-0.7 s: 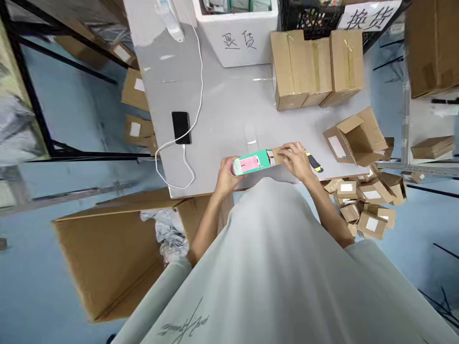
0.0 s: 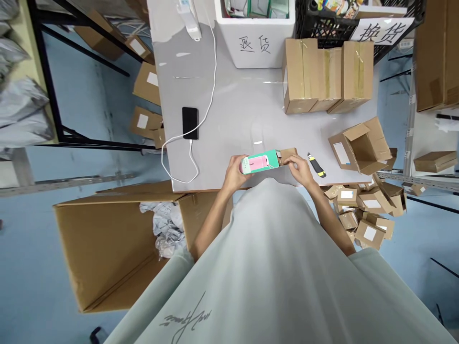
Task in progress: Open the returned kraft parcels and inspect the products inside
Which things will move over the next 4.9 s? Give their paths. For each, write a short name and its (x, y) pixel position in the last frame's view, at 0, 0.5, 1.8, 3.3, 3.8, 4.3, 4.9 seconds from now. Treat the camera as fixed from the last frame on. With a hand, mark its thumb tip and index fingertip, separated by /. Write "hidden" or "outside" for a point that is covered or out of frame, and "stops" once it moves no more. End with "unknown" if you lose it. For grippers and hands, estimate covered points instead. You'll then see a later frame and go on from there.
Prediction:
green and pink product box: (261, 162) (257, 167) (245, 157) (242, 160) stops
light blue thermos bottle: hidden hidden (290, 150) hidden (281, 156) (279, 160) (272, 161)
left hand: (250, 174)/(248, 158) (246, 178)/(244, 162) (248, 165)/(233, 154) (277, 177)/(281, 168) (283, 182)/(274, 164) (272, 178)/(276, 172) (254, 171)/(269, 169)
right hand: (288, 162)/(281, 166) (277, 168)/(273, 151) (309, 144)/(309, 138) unknown

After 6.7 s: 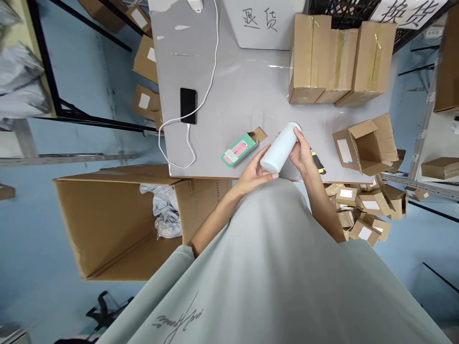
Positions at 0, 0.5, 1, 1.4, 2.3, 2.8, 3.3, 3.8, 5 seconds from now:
green and pink product box: (240, 149) (240, 149) (240, 149) (240, 149) (245, 145) (249, 154) (255, 155) (254, 156) (262, 159)
light blue thermos bottle: (281, 148) (277, 154) (280, 156) (277, 157) (279, 153) (288, 148) (295, 148) (293, 148) (284, 153)
left hand: (280, 174)/(275, 145) (283, 166)/(275, 140) (261, 145)/(270, 146) (268, 167)/(271, 155) (250, 157)/(241, 139) (237, 166)/(239, 149) (238, 164)/(246, 147) (239, 166)/(244, 149) (254, 172)/(256, 155)
right hand: (293, 124)/(285, 127) (287, 128)/(277, 137) (287, 135)/(278, 143) (288, 136)/(282, 132) (291, 146)/(301, 142) (305, 145)/(311, 140) (312, 140)/(317, 137) (309, 145)/(316, 143) (287, 152)/(296, 148)

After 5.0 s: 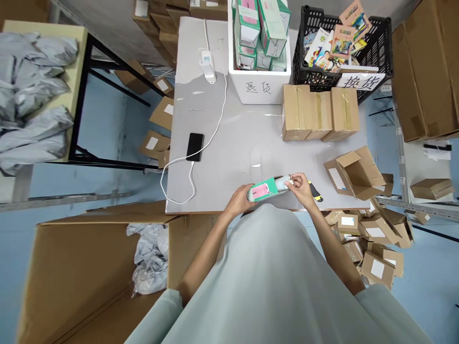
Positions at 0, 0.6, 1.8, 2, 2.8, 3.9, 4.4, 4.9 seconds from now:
green and pink product box: (263, 190) (267, 194) (262, 192) (261, 192) (257, 192) (257, 192) (252, 189) (251, 189)
left hand: (254, 203)/(256, 187) (258, 207)/(261, 191) (257, 204)/(258, 187) (256, 204)/(257, 186) (254, 203)/(256, 184) (249, 196)/(262, 194) (246, 205)/(255, 191) (244, 204)/(253, 187)
right hand: (286, 182)/(293, 178) (281, 188)/(286, 192) (281, 186)/(279, 184) (279, 186)/(278, 182) (272, 186)/(280, 183) (268, 175)/(270, 164) (270, 171)/(273, 160) (264, 175)/(274, 164)

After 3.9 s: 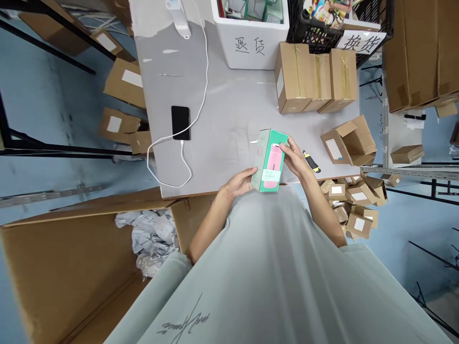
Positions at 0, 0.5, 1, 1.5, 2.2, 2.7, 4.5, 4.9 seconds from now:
green and pink product box: (270, 161) (266, 157) (267, 157) (278, 163) (328, 155) (345, 154) (377, 148) (371, 146)
left hand: (258, 168)/(267, 167) (256, 176)/(261, 164) (255, 175)/(257, 160) (264, 183)/(268, 166) (323, 176)/(313, 159) (341, 170)/(330, 160) unknown
right hand: (279, 143)/(275, 135) (280, 139)/(278, 130) (275, 144)/(278, 135) (297, 152)/(292, 142) (347, 145)/(333, 136) (363, 142)/(346, 136) (395, 144)/(392, 130) (387, 144)/(384, 133)

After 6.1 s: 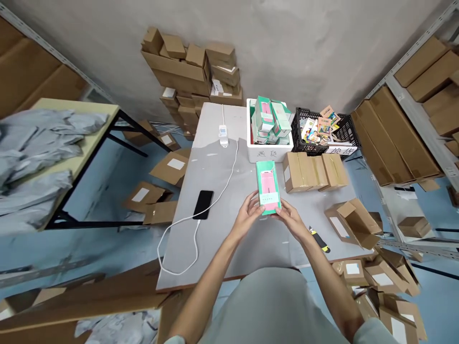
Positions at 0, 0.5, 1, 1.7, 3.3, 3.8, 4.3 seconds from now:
green and pink product box: (268, 188) (264, 165) (276, 125) (265, 118) (266, 112) stops
open empty kraft box: (353, 223) (353, 223) (353, 223) (353, 223) (350, 220) (384, 245) (432, 294)
left hand: (265, 207)/(260, 192) (263, 180)/(258, 171) (280, 137)/(274, 132) (265, 132)/(259, 130) unknown
right hand: (275, 210)/(271, 198) (272, 181)/(269, 174) (284, 135)/(284, 133) unknown

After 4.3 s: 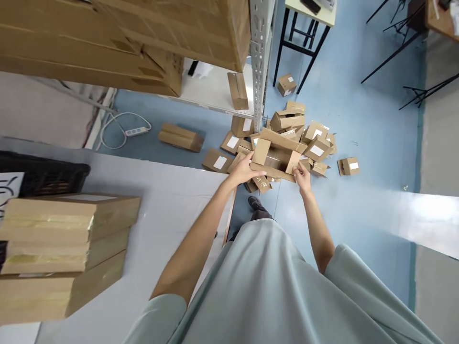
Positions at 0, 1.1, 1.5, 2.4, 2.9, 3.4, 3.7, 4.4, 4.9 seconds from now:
taped kraft parcel with white label: (54, 291) (54, 291) (54, 291) (34, 294) (29, 297) (29, 301) (75, 297) (120, 294) (133, 326)
smaller taped kraft parcel: (61, 255) (61, 255) (61, 255) (61, 255) (45, 255) (49, 260) (87, 261) (133, 257) (133, 257)
taped kraft parcel: (65, 218) (65, 218) (65, 218) (45, 224) (48, 224) (51, 224) (85, 233) (124, 238) (124, 238)
left hand: (265, 172)/(257, 153) (189, 231)/(187, 228) (146, 303)/(150, 292) (67, 312)/(62, 309) (73, 303)/(70, 295) (55, 313)/(33, 311) (99, 312)/(88, 302) (151, 298)/(141, 300) outside
right hand: (293, 167)/(295, 161) (222, 187)/(226, 183) (150, 254)/(164, 240) (88, 225)/(100, 203) unknown

